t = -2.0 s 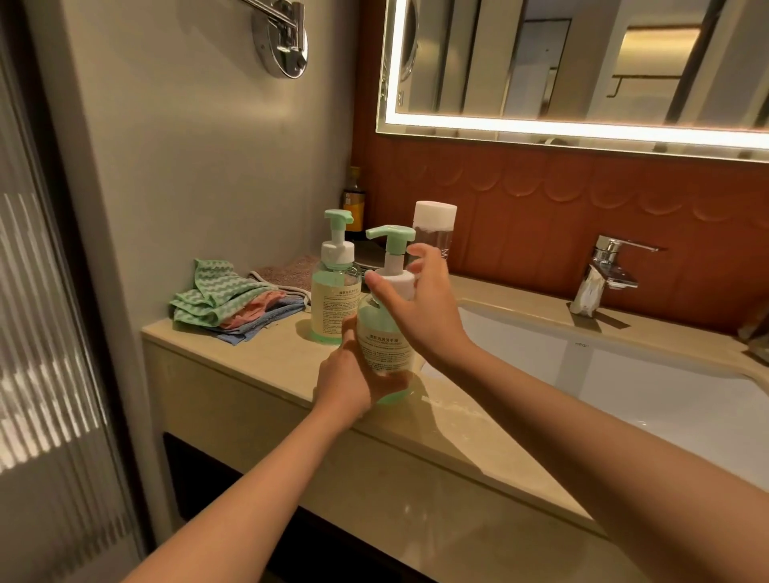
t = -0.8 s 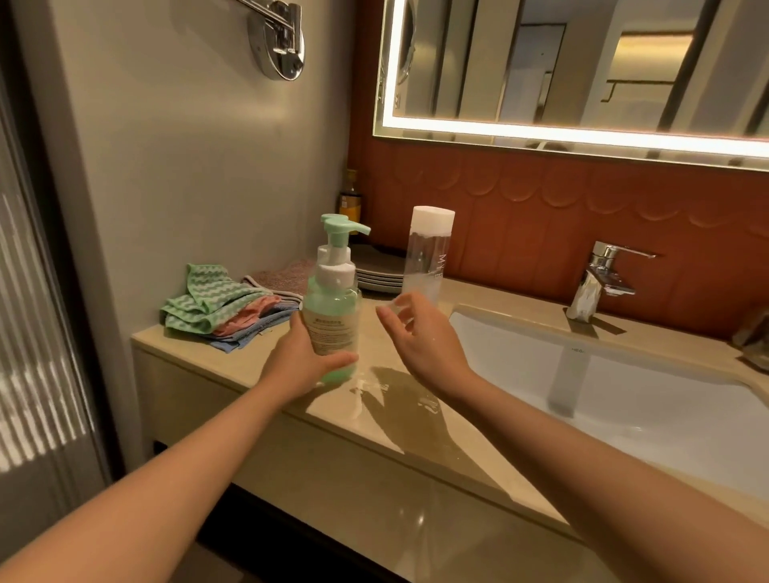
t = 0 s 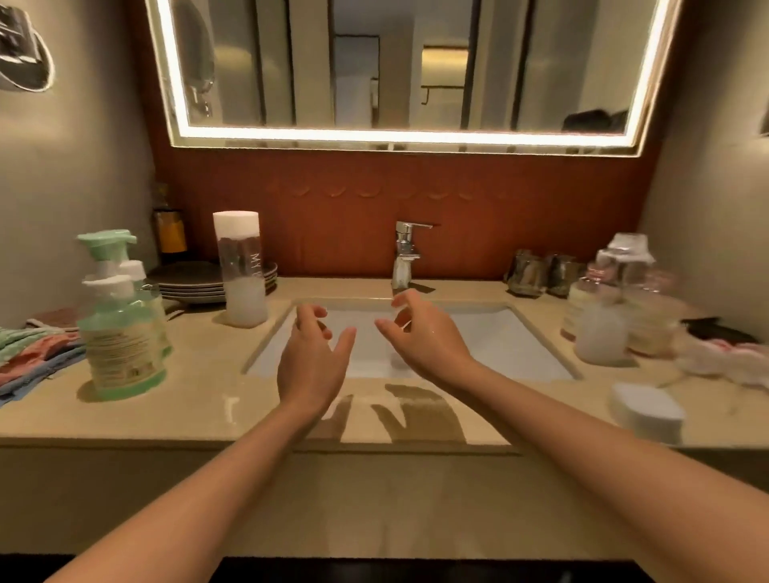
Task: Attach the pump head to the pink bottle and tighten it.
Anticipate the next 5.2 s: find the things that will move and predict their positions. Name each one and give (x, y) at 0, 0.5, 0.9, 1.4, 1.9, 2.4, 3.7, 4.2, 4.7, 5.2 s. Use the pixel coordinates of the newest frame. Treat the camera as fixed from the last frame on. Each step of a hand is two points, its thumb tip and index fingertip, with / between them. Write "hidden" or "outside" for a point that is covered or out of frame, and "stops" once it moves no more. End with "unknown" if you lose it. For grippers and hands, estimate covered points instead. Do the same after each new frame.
white square bottle cap: (646, 412) (638, 396) (685, 320) (643, 220) (629, 226) (630, 228) (636, 233) stops
left hand: (351, 318)/(323, 306) (580, 327)/(548, 314) (593, 308)/(561, 293) (656, 271)/(599, 243) (653, 278)/(613, 258) (654, 284)/(623, 270) (658, 298)/(612, 271) stops
right hand: (373, 313)/(387, 297) (596, 396)/(604, 353) (635, 320)/(646, 302) (600, 226)/(611, 214) (592, 224)/(607, 221) (594, 236)/(615, 224) (613, 250)/(599, 227) (606, 250)/(585, 226) (597, 250)/(603, 233) (608, 255)/(590, 227)

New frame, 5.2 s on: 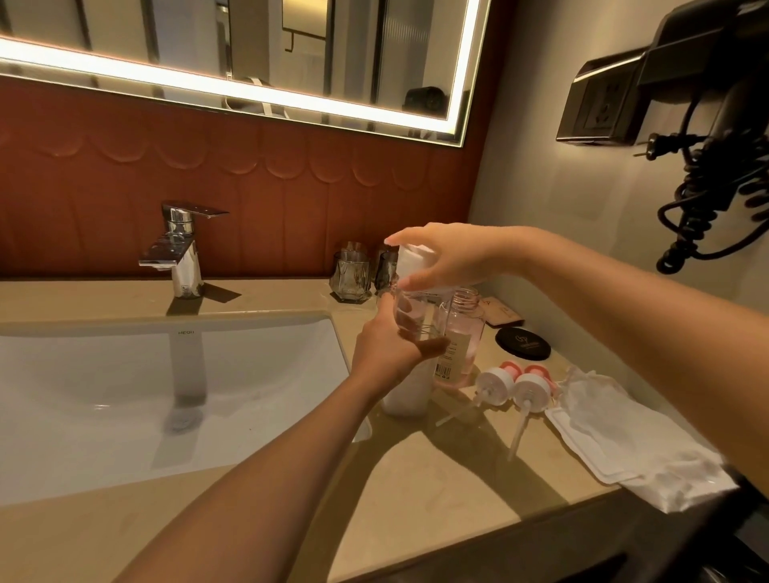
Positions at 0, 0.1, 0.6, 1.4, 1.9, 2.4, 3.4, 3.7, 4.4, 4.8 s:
pink translucent bottle: (460, 340) (460, 340) (460, 340) (460, 340) (460, 340) (450, 345) (458, 389) (455, 384) (435, 397) (433, 397)
pink pump head: (496, 382) (496, 382) (496, 382) (496, 382) (496, 382) (496, 382) (496, 382) (484, 377) (551, 253) (547, 240)
left hand: (454, 338)/(413, 296) (453, 339)/(414, 296) (457, 341)/(418, 295) (453, 339)/(414, 296) (452, 335)/(409, 299) (430, 347)/(399, 300) (491, 390)/(441, 322) (479, 390)/(443, 320) (461, 424)/(415, 335) (457, 433)/(408, 354)
right hand: (394, 283)/(384, 239) (384, 274)/(409, 233) (396, 276)/(406, 247) (393, 277)/(401, 247) (462, 215)/(477, 235) (436, 316)/(450, 295) (493, 358)/(506, 372) (475, 368)/(487, 369) (542, 244)/(569, 230) (520, 240)/(567, 214)

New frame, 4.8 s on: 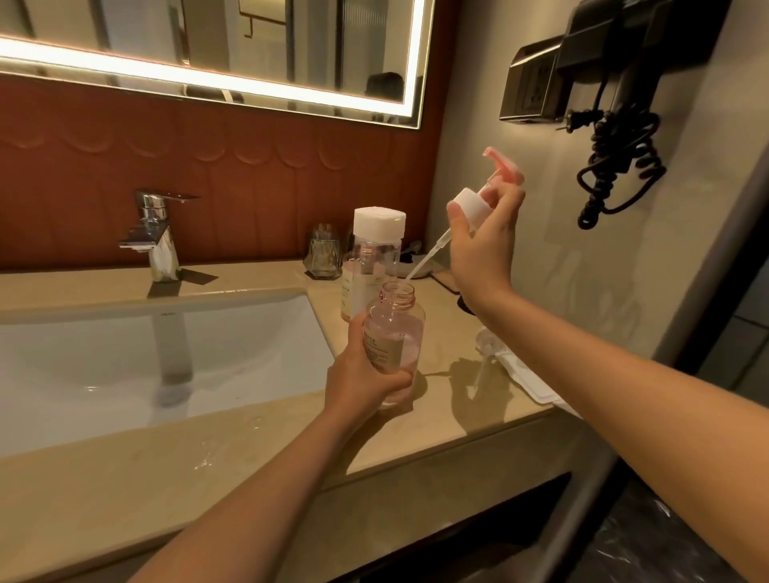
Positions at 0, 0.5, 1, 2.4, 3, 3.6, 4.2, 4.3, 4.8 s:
pink pump head: (478, 201) (405, 257) (401, 258) (399, 264) stops
right hand: (456, 201)/(493, 178) (390, 279)/(406, 257) (385, 284)/(406, 257) (372, 270)/(400, 248) (368, 275)/(386, 255) (371, 280)/(384, 264) (363, 276)/(378, 271) (366, 280)/(386, 271) (362, 292)/(386, 271)

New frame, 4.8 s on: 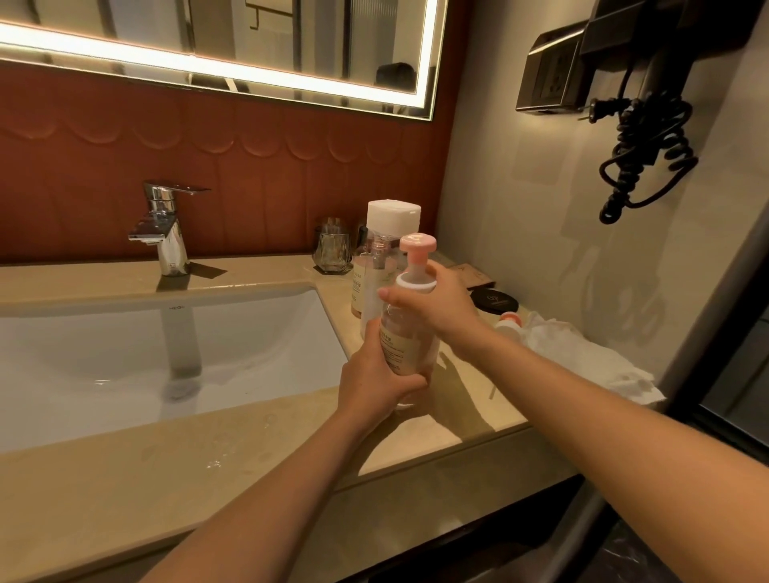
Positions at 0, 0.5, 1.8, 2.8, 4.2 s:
pink translucent bottle: (408, 343) (409, 342) (406, 342) (407, 343) (453, 307)
pink pump head: (417, 263) (416, 262) (413, 263) (415, 264) (454, 255)
pink translucent bottle: (359, 282) (359, 282) (359, 282) (359, 282) (375, 275)
pink pump head: (509, 323) (509, 323) (509, 323) (509, 323) (487, 318)
left hand: (432, 372)/(393, 316) (434, 371)/(396, 318) (434, 373)/(396, 318) (435, 372)/(398, 318) (386, 299)/(355, 243)
right hand: (377, 287)/(401, 265) (375, 287)/(391, 276) (379, 280)/(394, 276) (378, 284)/(399, 267) (475, 326)/(486, 319)

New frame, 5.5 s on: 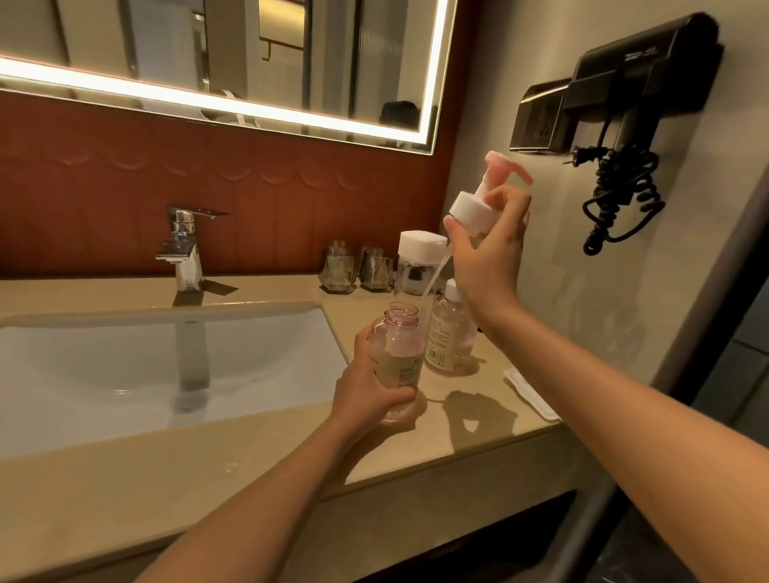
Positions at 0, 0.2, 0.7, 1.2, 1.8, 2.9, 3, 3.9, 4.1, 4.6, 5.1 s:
pink pump head: (479, 204) (473, 196) (405, 288) (400, 290) (398, 289) (402, 294) stops
right hand: (454, 216)/(491, 194) (449, 206)/(489, 188) (389, 307)/(410, 281) (367, 293)/(376, 290) (359, 292)/(372, 297) (366, 302)/(394, 284) (373, 302)/(400, 286) (367, 317)/(400, 277) (385, 319)/(394, 289) (387, 317)/(398, 289) (386, 315)/(400, 285)

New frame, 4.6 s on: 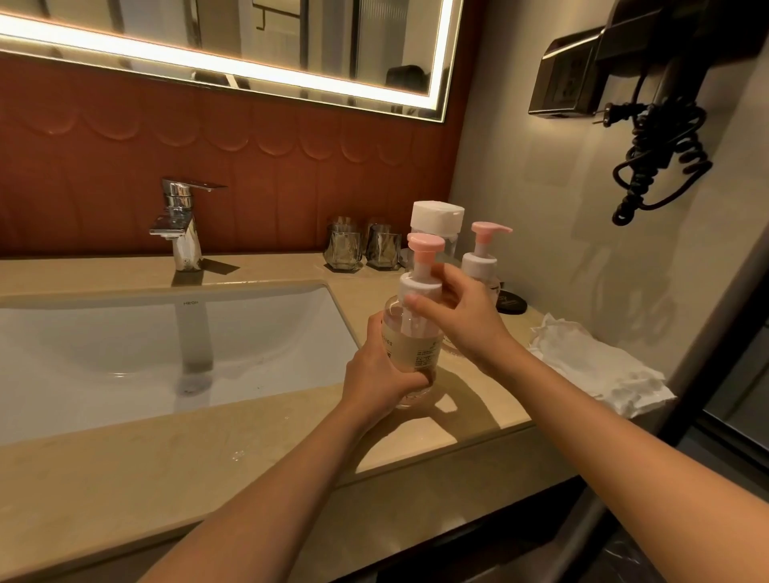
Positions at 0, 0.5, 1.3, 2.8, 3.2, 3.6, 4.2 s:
right hand: (403, 294)/(413, 263) (401, 291)/(415, 259) (380, 289)/(399, 269) (397, 296)/(403, 260) (385, 296)/(414, 257) (391, 296)/(427, 261) (387, 289)/(408, 261)

